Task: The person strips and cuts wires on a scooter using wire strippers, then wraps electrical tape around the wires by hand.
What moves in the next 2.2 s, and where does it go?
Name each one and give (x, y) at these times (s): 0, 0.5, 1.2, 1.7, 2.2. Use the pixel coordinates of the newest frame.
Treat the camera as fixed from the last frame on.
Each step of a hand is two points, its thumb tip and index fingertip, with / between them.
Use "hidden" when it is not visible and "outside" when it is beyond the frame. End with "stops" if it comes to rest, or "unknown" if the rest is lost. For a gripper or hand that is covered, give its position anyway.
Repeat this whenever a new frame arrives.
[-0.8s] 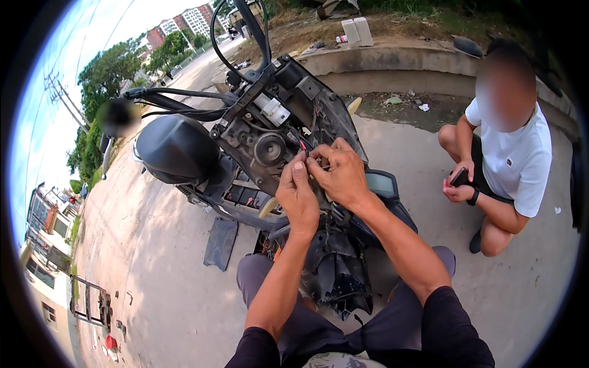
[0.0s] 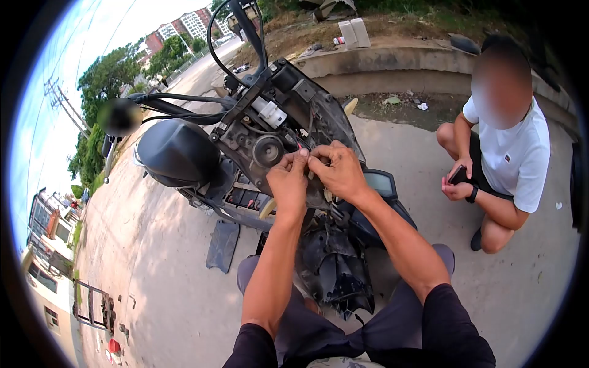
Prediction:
left hand: (298, 151)/(306, 158) (299, 153)/(299, 160) (300, 153)/(299, 156) (303, 153)/(300, 159) (302, 167)/(299, 170)
right hand: (310, 159)/(314, 160) (316, 152)/(318, 149) (310, 149)/(320, 149) (314, 148)/(323, 151) (338, 226)/(339, 245)

